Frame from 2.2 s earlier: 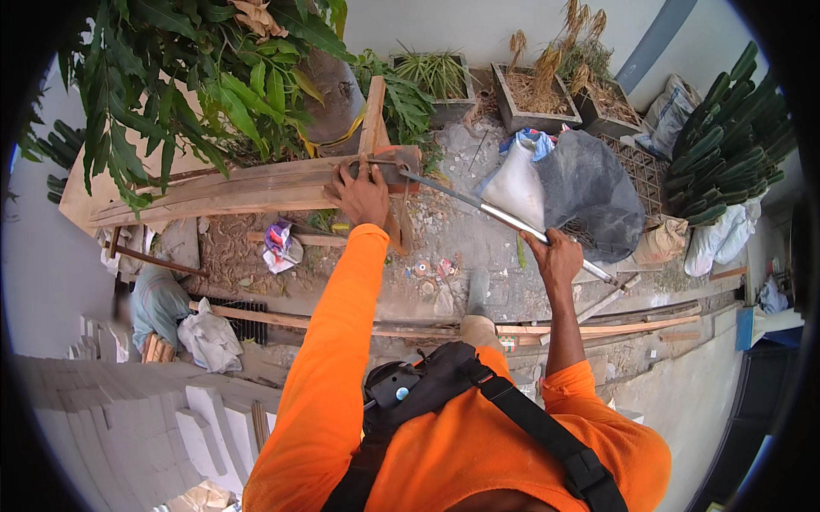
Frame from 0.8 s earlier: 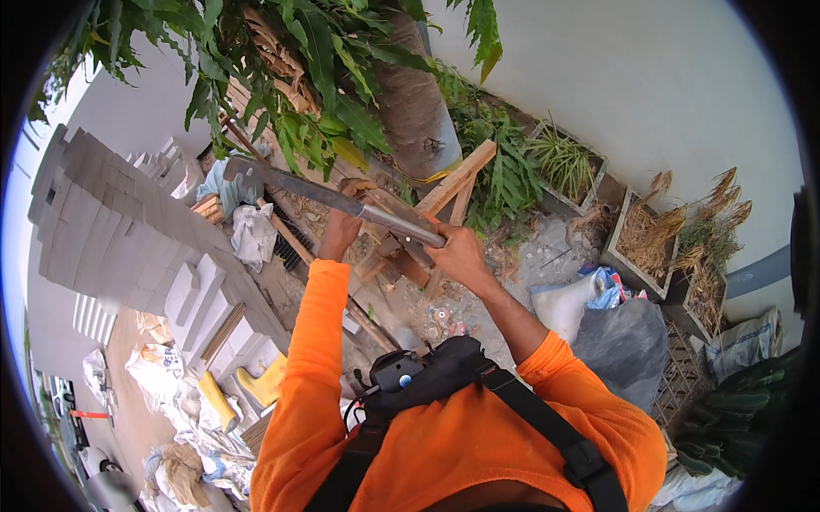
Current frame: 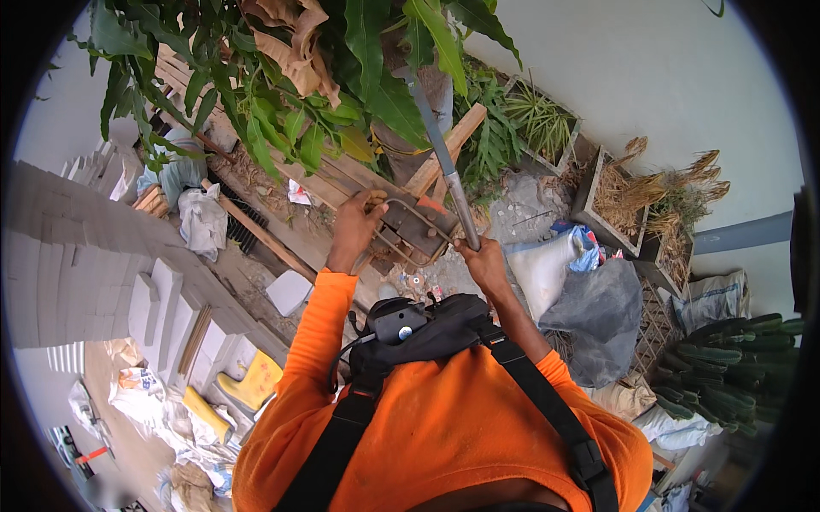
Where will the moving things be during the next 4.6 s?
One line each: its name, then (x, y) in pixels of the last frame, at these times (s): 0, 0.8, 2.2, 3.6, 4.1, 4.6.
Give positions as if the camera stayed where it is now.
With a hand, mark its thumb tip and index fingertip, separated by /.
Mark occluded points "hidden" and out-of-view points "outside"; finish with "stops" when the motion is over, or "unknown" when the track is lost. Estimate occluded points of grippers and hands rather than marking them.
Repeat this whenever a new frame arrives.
long metal rebar bending lever: (455, 187) (455, 207) (516, 189) (533, 256) (497, 321) (490, 328)
left hand: (385, 207)/(380, 198) (418, 238)/(409, 204) (422, 257)/(415, 211) (420, 260)/(416, 208) (433, 255)/(425, 200) (429, 257)/(425, 201)
right hand: (455, 242)/(461, 248) (469, 249)/(485, 257) (533, 187)/(542, 178) (545, 265)/(564, 268) (502, 340)/(515, 361) (492, 358)/(501, 374)

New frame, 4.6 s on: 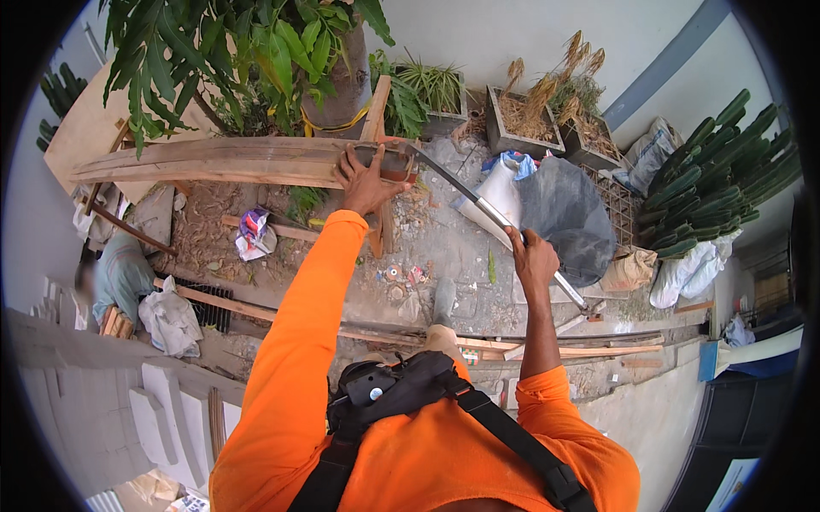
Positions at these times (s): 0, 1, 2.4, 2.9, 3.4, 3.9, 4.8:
long metal rebar bending lever: (488, 210) (479, 208) (417, 93) (447, 108) (460, 130) (394, 148) (492, 205)
bent rectangular rebar stirrup: (383, 163) (361, 170) (414, 128) (445, 158) (429, 182) (403, 190) (392, 183)
left hand: (406, 185)/(380, 146) (356, 184)/(349, 161) (401, 140)/(410, 161) (430, 148)/(429, 142) (408, 166)/(410, 183) (375, 157)/(384, 177) (375, 201)/(387, 198)
right hand: (508, 229)/(523, 247) (506, 219)/(511, 222) (440, 122)/(438, 123) (465, 145)/(455, 155) (464, 157)/(458, 175) (408, 179)/(418, 184) (505, 219)/(513, 236)

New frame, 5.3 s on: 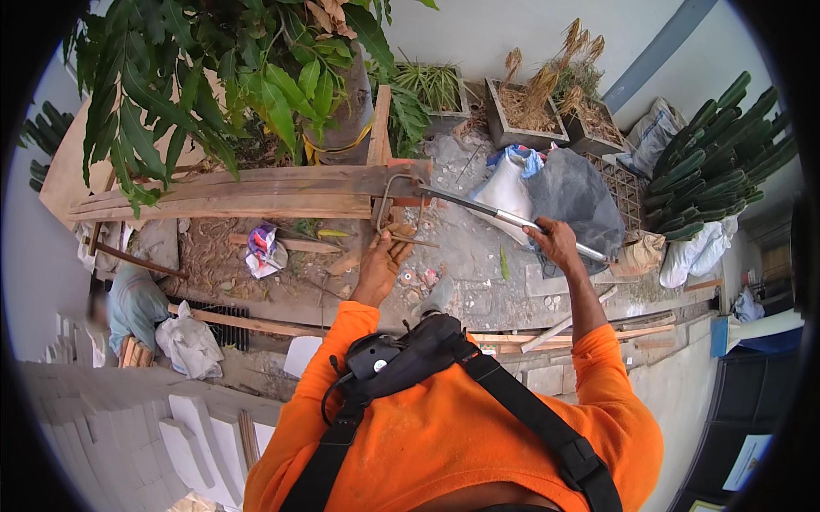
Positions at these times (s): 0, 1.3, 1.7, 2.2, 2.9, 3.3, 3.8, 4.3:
long metal rebar bending lever: (510, 219) (524, 205) (463, 189) (438, 157) (421, 149) (441, 138) (400, 162) (404, 159)
bent rectangular rebar stirrup: (401, 209) (411, 211) (416, 186) (399, 176) (393, 156) (421, 187) (407, 215) (412, 207)
left hand: (385, 232)/(398, 225) (402, 238)/(407, 229) (414, 222)/(417, 207) (421, 214)/(420, 200) (396, 184)/(392, 175) (405, 179)/(403, 176) (388, 218)/(399, 224) (390, 215)/(396, 219)
right hand: (525, 231)/(539, 234) (535, 225)/(549, 236) (460, 227)/(463, 222) (454, 187)/(456, 187) (433, 177)/(433, 176) (437, 167)/(435, 175) (414, 191)/(415, 188) (422, 186)/(426, 184)

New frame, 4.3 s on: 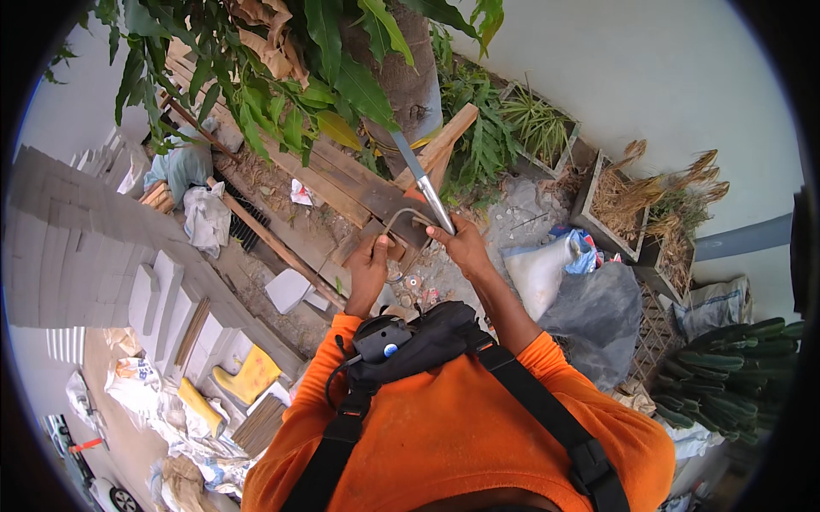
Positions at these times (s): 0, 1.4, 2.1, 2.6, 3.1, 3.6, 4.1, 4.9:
long metal rebar bending lever: (429, 193) (451, 200) (471, 257) (504, 284) (499, 308) (488, 325) (480, 324) (472, 329)
bent rectangular rebar stirrup: (406, 243) (418, 235) (394, 243) (394, 241) (395, 247) (396, 247) (389, 244) (386, 243)
left hand: (380, 239)/(387, 244) (410, 312)/(427, 285) (364, 259)/(380, 262) (363, 255)/(375, 262) (363, 252)/(374, 261) (364, 254)/(369, 264) (359, 247)/(363, 263) (356, 247)/(356, 261)
right hand: (427, 230)/(437, 229) (436, 232)/(439, 241) (469, 280)/(477, 288) (505, 296)/(522, 299) (498, 321)/(518, 326) (483, 333)/(503, 352) (478, 333)/(498, 353) (470, 336)/(488, 354)

